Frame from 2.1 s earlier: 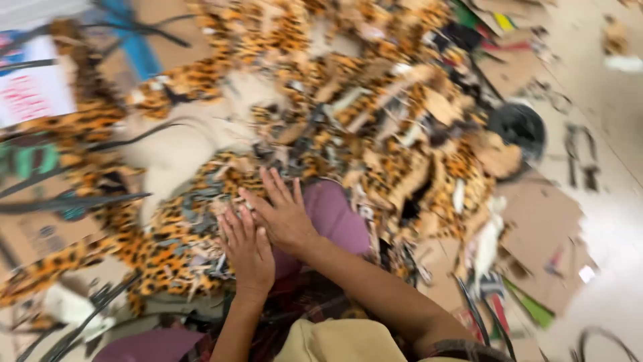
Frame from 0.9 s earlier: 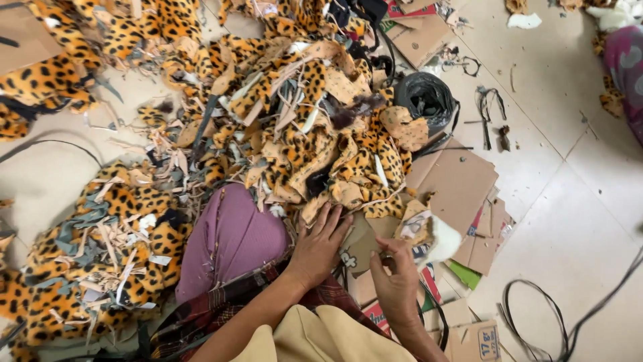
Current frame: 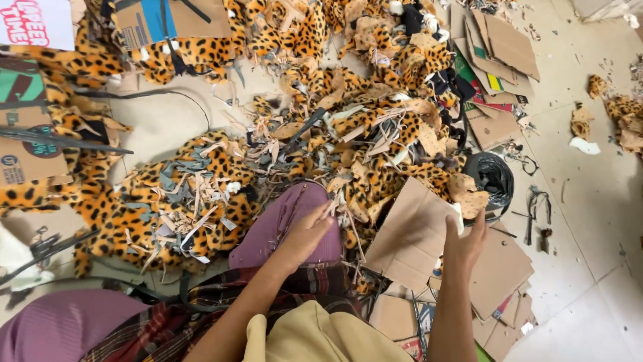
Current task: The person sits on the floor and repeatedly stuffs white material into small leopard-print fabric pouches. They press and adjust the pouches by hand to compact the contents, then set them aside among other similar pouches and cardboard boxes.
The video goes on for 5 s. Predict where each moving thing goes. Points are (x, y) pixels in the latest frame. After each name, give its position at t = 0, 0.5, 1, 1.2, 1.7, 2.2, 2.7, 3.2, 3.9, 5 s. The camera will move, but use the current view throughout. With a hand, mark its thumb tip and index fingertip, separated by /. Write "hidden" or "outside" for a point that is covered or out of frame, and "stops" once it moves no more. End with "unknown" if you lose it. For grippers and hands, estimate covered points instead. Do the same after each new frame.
plain brown cardboard sheet: (412, 234) (458, 230) (199, 185) (199, 192) (192, 194) (185, 192) (195, 200) (191, 202) stops
left hand: (329, 221)/(331, 203) (362, 237)/(363, 221) (111, 267)/(105, 253) (118, 262)/(96, 251) (205, 245)/(178, 213) (199, 248)/(174, 217) (205, 252)/(181, 212) (201, 205)/(170, 189) (203, 199)/(175, 181) (333, 207)/(325, 183)
right hand: (448, 216)/(485, 208) (523, 268)/(519, 258) (260, 177)/(260, 169) (248, 181)/(249, 174) (218, 236)/(182, 196) (222, 236)/(181, 200) (181, 205)/(167, 182) (185, 208)/(165, 180) (184, 197)/(172, 176) (351, 213)/(359, 193)

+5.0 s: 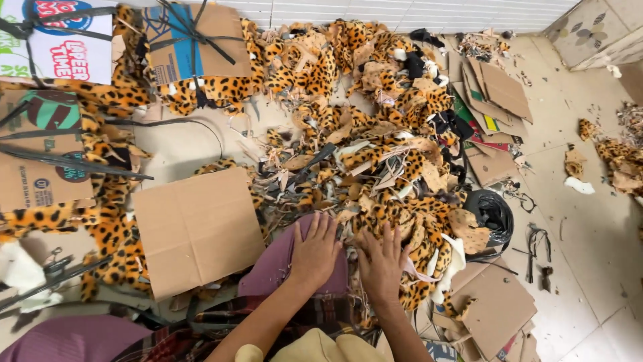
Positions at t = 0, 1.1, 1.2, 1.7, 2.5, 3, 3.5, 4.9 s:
L-shaped leopard fabric scrap: hidden (326, 240) (332, 237) (290, 229) (185, 217) (196, 208) (187, 220) (187, 220)
left hand: (339, 244)/(332, 220) (306, 252)/(292, 230) (300, 249)/(291, 232) (247, 243)/(250, 232) (156, 247)/(127, 230) (192, 246)/(168, 228) (325, 258)/(316, 223) (262, 283)/(264, 282)
right hand: (357, 250)/(366, 230) (355, 228)/(356, 222) (366, 227)/(380, 223) (325, 223)/(327, 218) (179, 247)/(172, 223) (186, 241)/(177, 213) (313, 253)/(320, 224) (296, 267)/(291, 255)

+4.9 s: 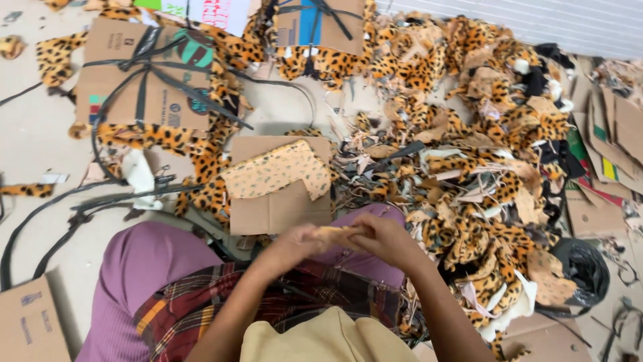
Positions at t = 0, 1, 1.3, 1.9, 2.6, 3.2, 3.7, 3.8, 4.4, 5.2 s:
long tapered leopard fabric scrap: (335, 233) (272, 201) (281, 199) stops
broad leopard fabric scrap: hidden hidden hidden hidden (383, 252) (304, 182) (262, 177) (271, 176) (272, 167) (258, 169)
left hand: (322, 246)/(322, 245) (272, 223)/(254, 196) (273, 226)/(255, 193) (362, 240)/(378, 211) (361, 242)/(359, 241) (278, 189)/(284, 175) (230, 173)/(213, 155) (248, 177)/(233, 163) (262, 185)/(246, 165) (435, 249)/(432, 221)
right hand: (358, 242)/(355, 230) (263, 196)/(260, 171) (264, 196)/(263, 169) (436, 241)/(457, 242) (377, 251)/(374, 254) (312, 172)/(317, 169) (241, 163)/(238, 143) (247, 172)/(243, 151) (257, 171)/(254, 149) (475, 235)/(488, 218)

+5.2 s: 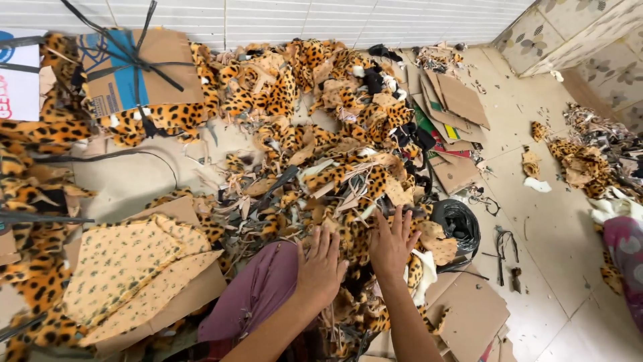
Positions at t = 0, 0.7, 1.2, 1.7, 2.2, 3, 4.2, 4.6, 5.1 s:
wide angular leopard fabric scrap: hidden (358, 248) (351, 238) (302, 279) (173, 240) (161, 230) (166, 234) stops
narrow leopard fabric strip: hidden (355, 294) (321, 298) stops
left hand: (345, 262)/(334, 235) (305, 269)/(307, 259) (286, 272)/(288, 257) (260, 268)/(268, 254) (82, 316)/(97, 299) (153, 275)/(133, 259) (343, 289)/(334, 260) (315, 263)/(319, 253) (260, 283)/(266, 271)
right hand: (374, 231)/(378, 212) (306, 295)/(304, 290) (363, 238)/(376, 228) (299, 264)/(296, 247) (183, 237)/(200, 215) (150, 271)/(135, 244) (381, 264)/(395, 245) (333, 260)/(337, 255) (282, 276)/(280, 261)

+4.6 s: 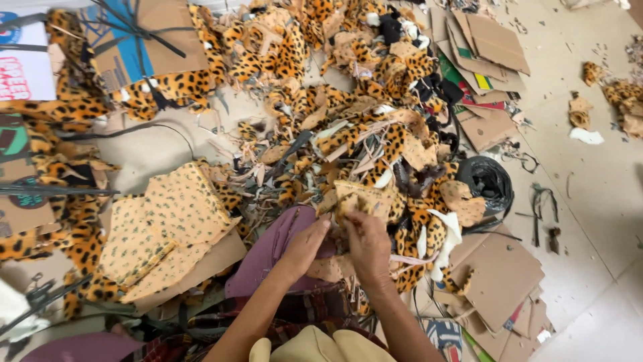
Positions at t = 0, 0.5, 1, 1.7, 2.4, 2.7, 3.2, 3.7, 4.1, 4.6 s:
small leopard fabric scrap: hidden (298, 255) (225, 245) (202, 245) (210, 253) (219, 253) (220, 249) (221, 245) stops
rectangular leopard fabric scrap: (364, 202) (368, 199) (368, 199) (368, 199) (368, 199) (368, 199) (368, 199) (368, 199) (333, 196) (247, 225)
left hand: (326, 225)/(331, 216) (272, 244)/(279, 234) (183, 261)/(189, 252) (170, 258)/(157, 244) (194, 260)/(173, 244) (148, 258)/(133, 247) (199, 239)/(183, 224) (220, 219)/(202, 195) (317, 234)/(307, 205) (201, 258)/(202, 243)
right hand: (344, 222)/(348, 217) (294, 237)/(291, 223) (236, 235)/(244, 228) (189, 244)/(171, 222) (177, 244)/(158, 219) (175, 246)/(162, 219) (177, 242)/(162, 219) (197, 216)/(187, 192) (336, 197)/(342, 183) (253, 203)/(257, 191)

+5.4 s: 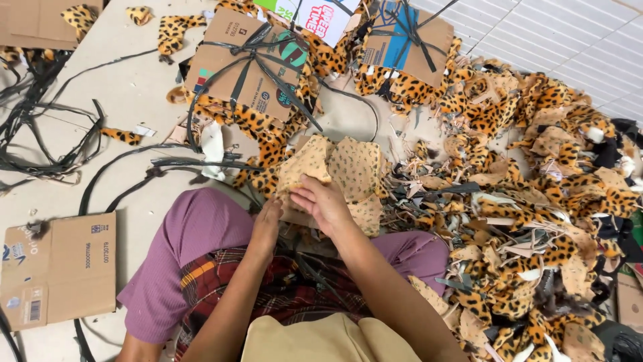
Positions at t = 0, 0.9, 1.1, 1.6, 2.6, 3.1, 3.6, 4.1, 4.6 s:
rectangular leopard fabric scrap: (304, 167) (309, 199) (309, 201) (303, 195) (314, 202) stops
short leopard fabric strip: hidden hidden hidden hidden hidden (450, 264) (423, 260) (346, 206) (320, 159)
orange furry leopard scrap: hidden hidden hidden hidden hidden (511, 291) (409, 290) (402, 286) (402, 286)
left hand: (277, 198)/(275, 194) (339, 194)/(331, 174) (341, 199)/(336, 180) (332, 198)/(329, 177) (483, 320)/(485, 296) (452, 251)/(445, 253) (415, 261)/(423, 243) (330, 201)/(328, 179) (299, 171)/(287, 150)
right hand: (301, 177)/(310, 175) (335, 193)/(339, 167) (336, 192)/(340, 174) (329, 191)/(333, 168) (521, 326)/(528, 309) (420, 295)/(418, 274) (442, 250)/(434, 228) (365, 195)/(362, 192) (352, 156)/(349, 142)

